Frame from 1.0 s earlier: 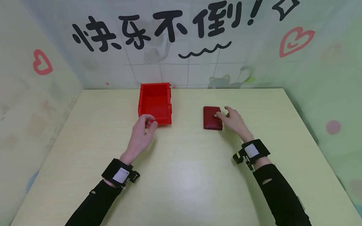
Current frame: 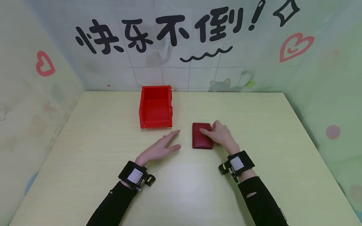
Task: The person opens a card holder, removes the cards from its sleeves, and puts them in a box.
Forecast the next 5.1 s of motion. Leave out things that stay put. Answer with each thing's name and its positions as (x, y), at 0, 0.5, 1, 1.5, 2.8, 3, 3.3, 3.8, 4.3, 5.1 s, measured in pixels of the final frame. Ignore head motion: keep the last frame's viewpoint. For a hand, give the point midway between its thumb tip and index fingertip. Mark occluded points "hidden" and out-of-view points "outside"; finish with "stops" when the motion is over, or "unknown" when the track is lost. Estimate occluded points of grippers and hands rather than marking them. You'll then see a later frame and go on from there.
dark red card holder: (203, 136) (198, 142) (195, 145) (192, 148) (192, 147) (193, 148) (195, 147) (198, 147) (197, 147) (194, 148)
left hand: (178, 137) (182, 136) (187, 137) (187, 142) (189, 142) (193, 144) (197, 148) (198, 147) (198, 143) (184, 138)
right hand: (203, 131) (200, 139) (197, 144) (194, 148) (207, 143) (212, 144) (214, 144) (208, 134) (208, 137) (208, 139)

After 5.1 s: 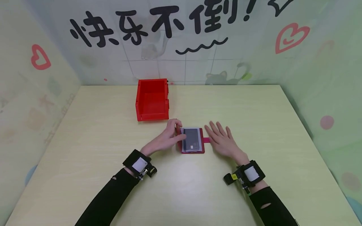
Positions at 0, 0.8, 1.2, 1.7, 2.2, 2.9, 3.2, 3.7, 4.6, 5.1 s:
dark red card holder: (191, 141) (184, 141) stops
plain black chip card: (192, 139) (192, 139) (192, 139) (192, 139) (191, 141) (191, 141) (190, 141) (188, 141) (179, 138) (175, 135)
left hand: (181, 130) (173, 136) (179, 138) (181, 138) (181, 138) (180, 137) (179, 138) (181, 139) (176, 132) (172, 129)
right hand: (204, 132) (204, 132) (201, 128) (193, 131) stops

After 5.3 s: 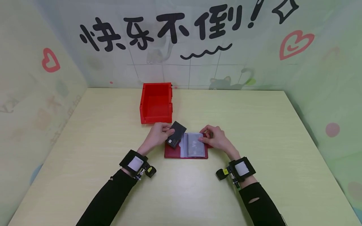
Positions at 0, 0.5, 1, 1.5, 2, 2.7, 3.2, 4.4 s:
plain black chip card: (176, 134) (163, 115) (159, 104) (161, 106) (164, 110) stops
left hand: (172, 129) (159, 111) (154, 102) (155, 101) (161, 107) (161, 110) (163, 111) (188, 140)

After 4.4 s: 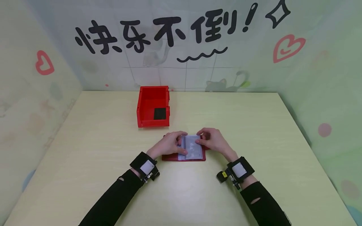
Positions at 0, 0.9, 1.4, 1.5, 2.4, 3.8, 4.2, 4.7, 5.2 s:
left hand: (185, 142) (185, 142) (184, 141) (184, 140) (180, 136) (175, 131) (172, 133) (171, 137) (179, 140)

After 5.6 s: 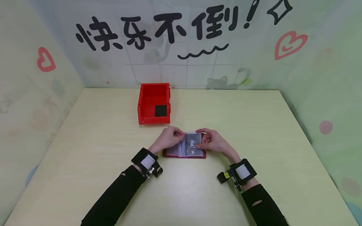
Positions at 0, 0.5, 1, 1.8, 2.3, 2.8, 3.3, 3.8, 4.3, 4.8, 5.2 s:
black VIP card: (193, 144) (193, 144) (193, 144) (193, 144) (190, 144) (189, 144) (180, 142) (177, 143) (168, 133) (161, 121) (159, 116)
left hand: (182, 135) (184, 136) (183, 137) (184, 141) (182, 139) (182, 141) (177, 137) (173, 135) (164, 127) (156, 116) (153, 111)

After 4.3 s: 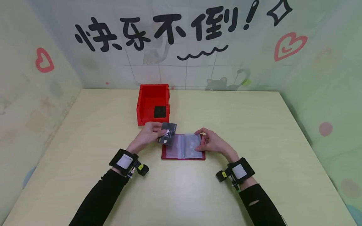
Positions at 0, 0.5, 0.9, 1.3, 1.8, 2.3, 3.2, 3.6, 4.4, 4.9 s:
black VIP card: (167, 134) (160, 122) (158, 117) (157, 111) (158, 107) (160, 109) (161, 113) stops
left hand: (163, 128) (155, 117) (153, 112) (152, 107) (151, 102) (155, 106) (158, 115) (158, 117) (164, 118) (175, 134)

